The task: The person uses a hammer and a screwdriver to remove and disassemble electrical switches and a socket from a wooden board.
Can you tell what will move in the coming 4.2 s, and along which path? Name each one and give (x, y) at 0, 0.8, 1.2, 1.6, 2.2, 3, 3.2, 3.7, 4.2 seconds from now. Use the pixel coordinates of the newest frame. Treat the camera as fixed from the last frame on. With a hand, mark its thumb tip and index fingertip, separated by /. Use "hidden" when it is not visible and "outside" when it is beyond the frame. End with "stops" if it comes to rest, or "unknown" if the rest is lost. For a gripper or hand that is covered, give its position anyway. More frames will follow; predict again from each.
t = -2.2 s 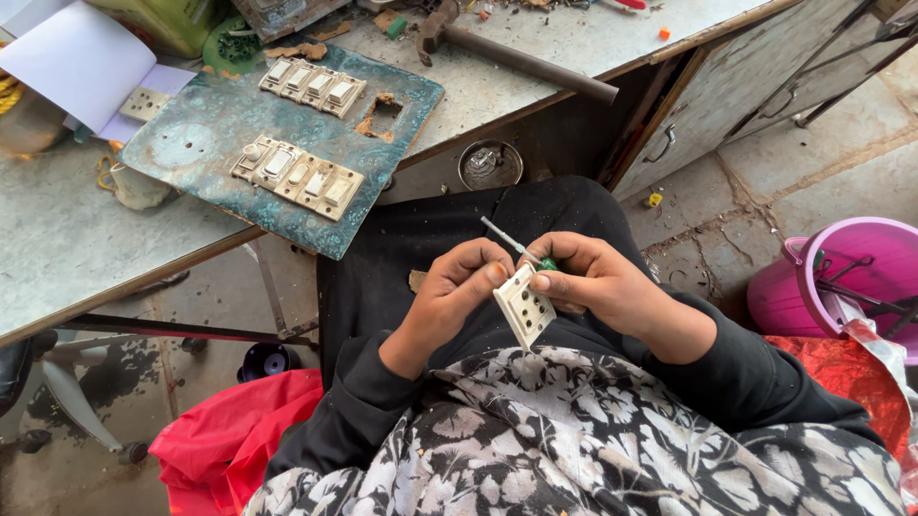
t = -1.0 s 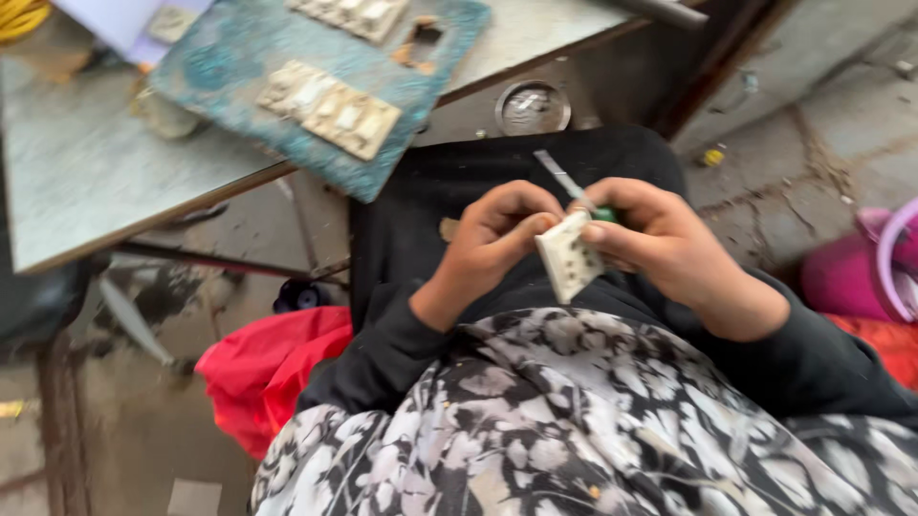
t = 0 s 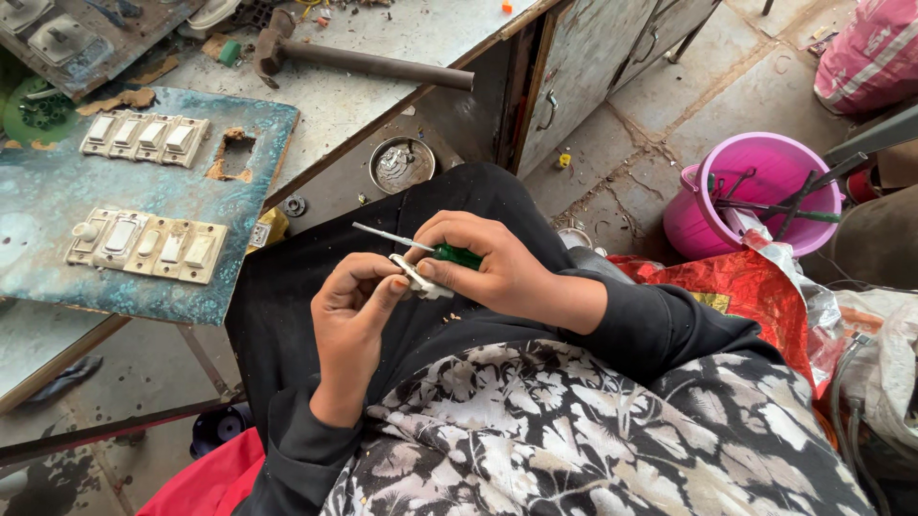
green-handled screwdriver: (426, 248) (425, 272) (426, 259) (428, 255) (424, 262) (433, 263) (439, 255) (416, 269) (417, 276)
left hand: (398, 279)/(397, 272) (414, 282)/(408, 275) (417, 279)/(410, 271) (417, 279)/(408, 266) (408, 277)/(407, 267) (414, 271)/(414, 264) (411, 273)/(413, 265) (403, 279)/(401, 266) (404, 280)/(404, 268)
right hand: (422, 270)/(413, 257) (427, 284)/(430, 264) (429, 277)/(433, 262) (432, 274)/(434, 261) (430, 278)/(432, 263) (428, 276)/(431, 255) (434, 275)/(435, 250) (424, 286)/(419, 262) (428, 290)/(424, 265)

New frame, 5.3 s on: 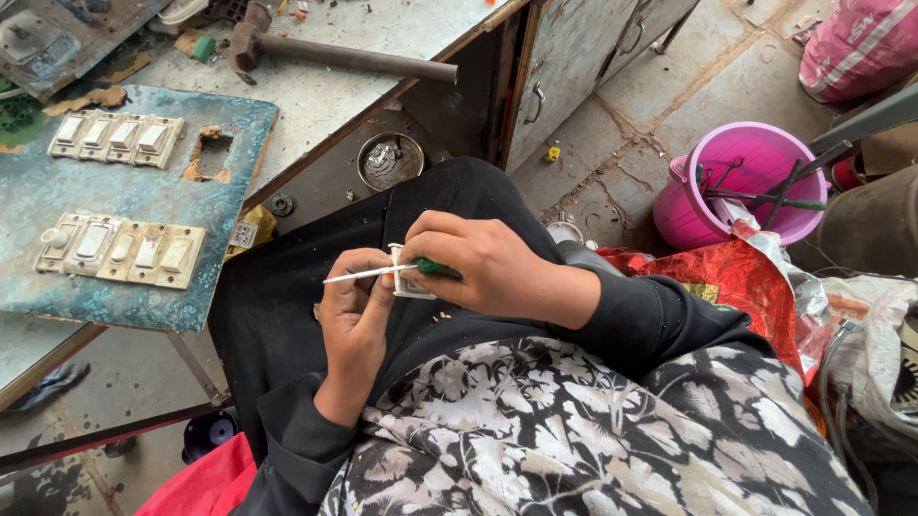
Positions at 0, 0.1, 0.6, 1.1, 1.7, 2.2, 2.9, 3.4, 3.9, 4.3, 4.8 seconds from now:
white electrical socket: (406, 274) (406, 274) (401, 271) (411, 276) (400, 282) (378, 291) (323, 295) (299, 314) (285, 300) (353, 39) outside
green-handled screwdriver: (406, 267) (408, 263) (405, 268) (417, 261) (400, 259) (369, 271) (303, 247) (271, 278) (265, 260) outside outside
left hand: (392, 276)/(390, 263) (390, 276)/(388, 263) (391, 275)/(390, 264) (397, 272)/(396, 264) (385, 279)/(386, 270) (361, 281)/(368, 267) (284, 296)/(300, 285) (273, 313)/(282, 293) (261, 313)/(291, 285) (307, 316)/(340, 296) outside
right hand: (415, 283)/(409, 262) (413, 282)/(412, 260) (415, 282)/(410, 261) (420, 279)/(411, 258) (401, 278)/(401, 259) (378, 286)/(368, 265) (307, 271)/(299, 263) (281, 302)/(271, 292) (276, 284)/(264, 275) (364, 14)/(363, 7) outside

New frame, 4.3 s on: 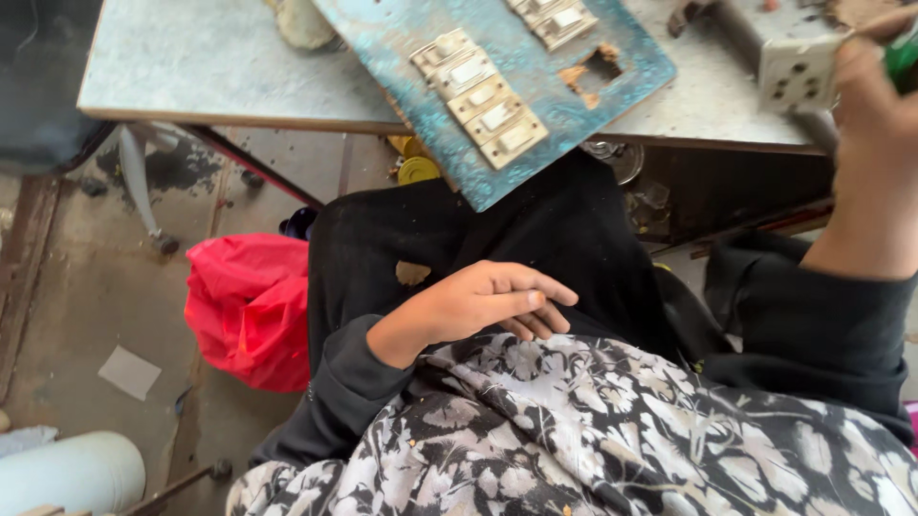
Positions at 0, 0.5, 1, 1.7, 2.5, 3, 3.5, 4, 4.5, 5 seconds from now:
white electrical socket: (798, 75) (846, 21) (785, 77) (665, 268) (672, 263) (679, 275) (654, 273) (656, 292) (691, 310) (733, 335)
green-handled screwdriver: (902, 54) outside outside (720, 244) (757, 387) (753, 383) (717, 362) (693, 330) (735, 367) (763, 423)
left hand: (542, 289)/(574, 292) outside (772, 95)/(757, 69) (637, 276)/(659, 230) (635, 254)/(677, 230) (647, 274)/(683, 243) (625, 293)/(659, 242) (626, 300)/(669, 279) (663, 322)/(704, 294) (690, 340)/(736, 310)
right hand: (843, 61)/(851, 54) outside outside (695, 269)/(693, 243) (746, 409)/(745, 351) (746, 407)/(737, 351) (725, 384)/(703, 340) (706, 377)/(697, 327) (741, 412)/(738, 363) (751, 448)/(749, 386)

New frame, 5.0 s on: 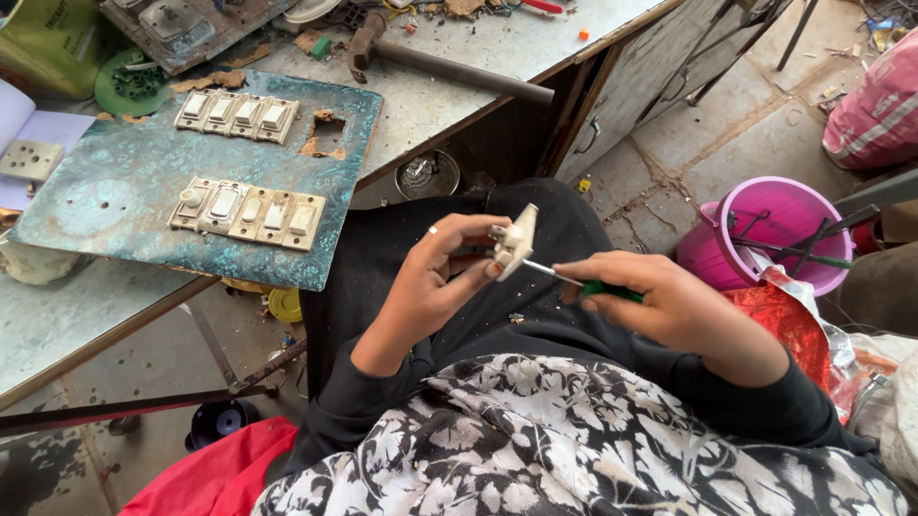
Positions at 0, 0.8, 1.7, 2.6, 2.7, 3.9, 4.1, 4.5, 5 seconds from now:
white electrical socket: (515, 241) (517, 233) (494, 222) (484, 216) (482, 217) (414, 242) (401, 245) (373, 256) (320, 276)
green-handled screwdriver: (581, 284) (592, 277) (575, 260) (557, 257) (563, 265) (495, 265) (488, 262) (470, 281) (407, 284)
left hand: (496, 264)/(502, 223) (505, 252)/(515, 217) (482, 236)/(492, 206) (471, 234)/(476, 202) (468, 236)/(473, 203) (405, 266)/(401, 226) (390, 268)/(388, 229) (364, 284)/(356, 242) (313, 307)/(307, 262)
right hand: (589, 306)/(555, 266) (597, 296)/(573, 259) (593, 283)/(571, 252) (572, 281)/(555, 251) (564, 280)/(554, 250) (517, 287)/(487, 262) (511, 277)/(477, 260) (486, 297)/(454, 271) (439, 298)/(395, 283)

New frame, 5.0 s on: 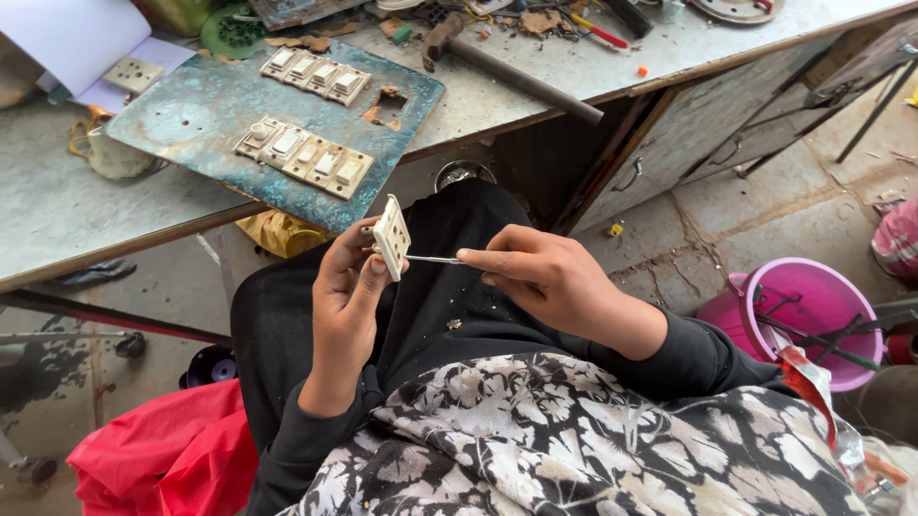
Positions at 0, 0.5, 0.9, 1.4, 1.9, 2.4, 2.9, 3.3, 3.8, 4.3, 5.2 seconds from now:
white electrical socket: (390, 236) (344, 252) (352, 251) (382, 243) (405, 240) (435, 235) (458, 235) (458, 229) stops
green-handled screwdriver: (468, 262) (428, 269) (435, 269) (463, 269) (486, 271) (514, 269) (531, 272) (545, 275) (552, 276) (545, 274) (544, 273)
left hand: (379, 260)/(381, 222) (332, 276)/(330, 238) (339, 275)/(337, 236) (371, 266)/(369, 228) (393, 264)/(390, 225) (424, 254)/(425, 220) (443, 248)/(449, 215) (439, 240)/(450, 211) (450, 242)/(460, 213) (445, 236)/(458, 208) (444, 236)/(458, 211)
right hand: (491, 284)/(459, 257) (457, 287)/(420, 262) (461, 288)/(425, 263) (488, 290)/(457, 261) (510, 293)/(481, 263) (534, 287)/(502, 263) (547, 297)/(529, 268) (548, 291)/(543, 259) (550, 297)/(550, 256) (553, 296)/(542, 266) (551, 296)/(542, 268)

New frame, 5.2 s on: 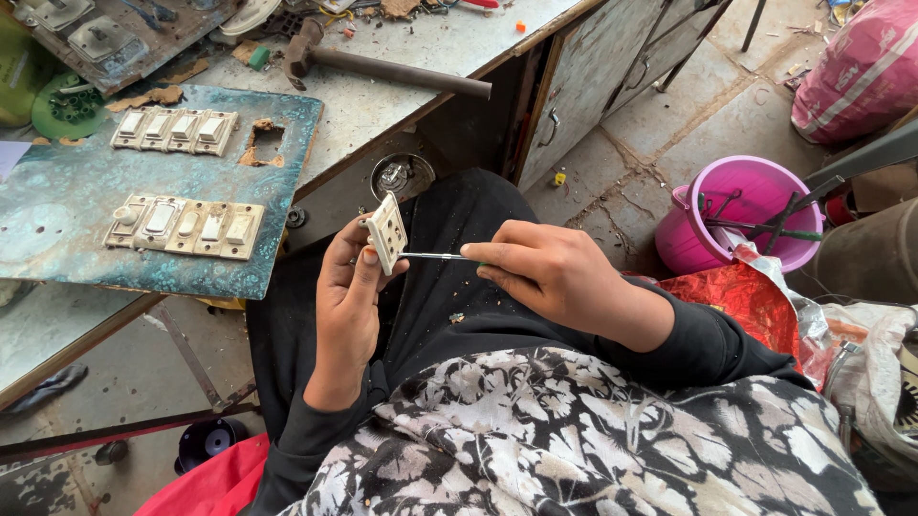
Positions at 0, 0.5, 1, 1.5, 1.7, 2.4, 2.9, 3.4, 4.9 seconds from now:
white electrical socket: (386, 234) (388, 232) (392, 228) (394, 216) (396, 217) (408, 220) (418, 230) (405, 226) (395, 219)
green-handled screwdriver: (470, 258) (466, 258) (481, 252) (472, 243) (472, 248) (496, 259) (490, 256) (484, 257) (481, 250)
left hand: (367, 250)/(376, 220) (359, 245)/(380, 218) (376, 246)/(378, 214) (373, 235)/(374, 202) (379, 238)/(384, 204) (387, 240)/(394, 209) (410, 249)/(408, 212) (397, 244)/(393, 210) (386, 238)/(383, 205)
right hand: (485, 278)/(467, 254) (485, 280)/(463, 260) (495, 271)/(472, 246) (501, 265)/(461, 242) (498, 265)/(469, 239) (506, 277)/(479, 248) (505, 278)/(477, 250) (488, 270)/(467, 242) (491, 265)/(473, 238)

